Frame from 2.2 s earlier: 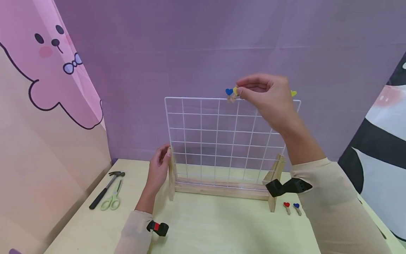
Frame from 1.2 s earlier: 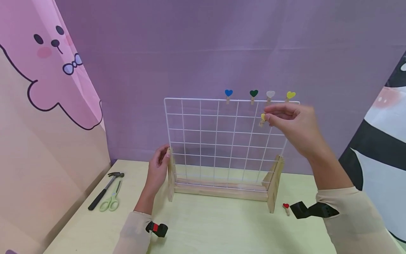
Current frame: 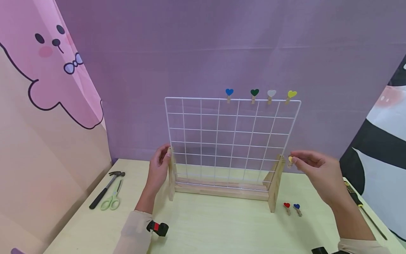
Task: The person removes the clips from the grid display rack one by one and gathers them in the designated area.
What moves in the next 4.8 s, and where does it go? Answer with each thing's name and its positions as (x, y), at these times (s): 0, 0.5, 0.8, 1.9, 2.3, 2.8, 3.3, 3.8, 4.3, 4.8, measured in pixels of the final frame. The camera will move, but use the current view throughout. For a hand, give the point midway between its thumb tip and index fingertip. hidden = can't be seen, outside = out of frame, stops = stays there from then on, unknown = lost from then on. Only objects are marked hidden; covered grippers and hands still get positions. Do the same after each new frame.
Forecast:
pale yellow heart clip: (291, 162) (302, 182) (311, 192) (308, 209) stops
right hand: (297, 157) (306, 174) (313, 184) (310, 202) (309, 202) (309, 202) (311, 200) (320, 179) (320, 143) (313, 120)

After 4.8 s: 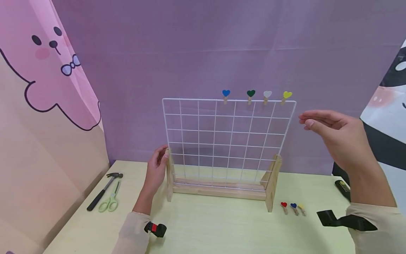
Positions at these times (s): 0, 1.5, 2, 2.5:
right hand: (308, 120) (251, 83) (236, 80) (232, 86)

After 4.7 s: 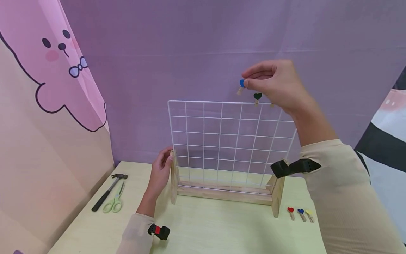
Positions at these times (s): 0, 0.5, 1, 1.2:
light blue heart clip: (241, 86) (248, 91) (262, 99) (273, 105)
right hand: (250, 83) (255, 88) (268, 96) (279, 101)

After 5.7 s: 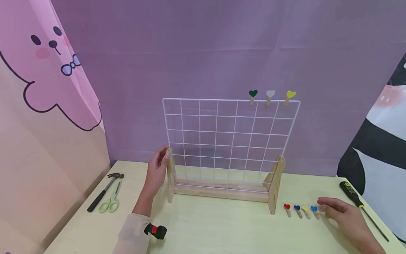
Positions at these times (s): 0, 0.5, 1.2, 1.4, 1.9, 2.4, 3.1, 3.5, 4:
right hand: (322, 198) (327, 173) (328, 121) (324, 113) (315, 93) (296, 83) (271, 83) (263, 87) (260, 90)

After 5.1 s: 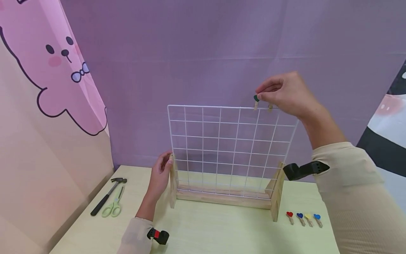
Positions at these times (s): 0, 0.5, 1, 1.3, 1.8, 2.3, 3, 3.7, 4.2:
green heart clip: (256, 101) (264, 93) (273, 99) (278, 106) (284, 120) (292, 143) (300, 174) (306, 210) (302, 231)
right hand: (262, 97) (269, 90) (278, 96) (284, 102) (290, 115) (297, 139) (304, 167) (308, 201) (303, 222)

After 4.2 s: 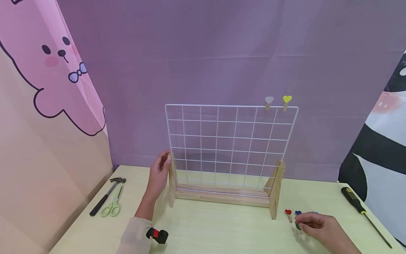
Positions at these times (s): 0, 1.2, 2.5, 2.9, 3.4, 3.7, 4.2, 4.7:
right hand: (300, 219) (296, 224) (317, 180) (316, 153) (321, 126) (320, 113) (307, 101) (295, 94)

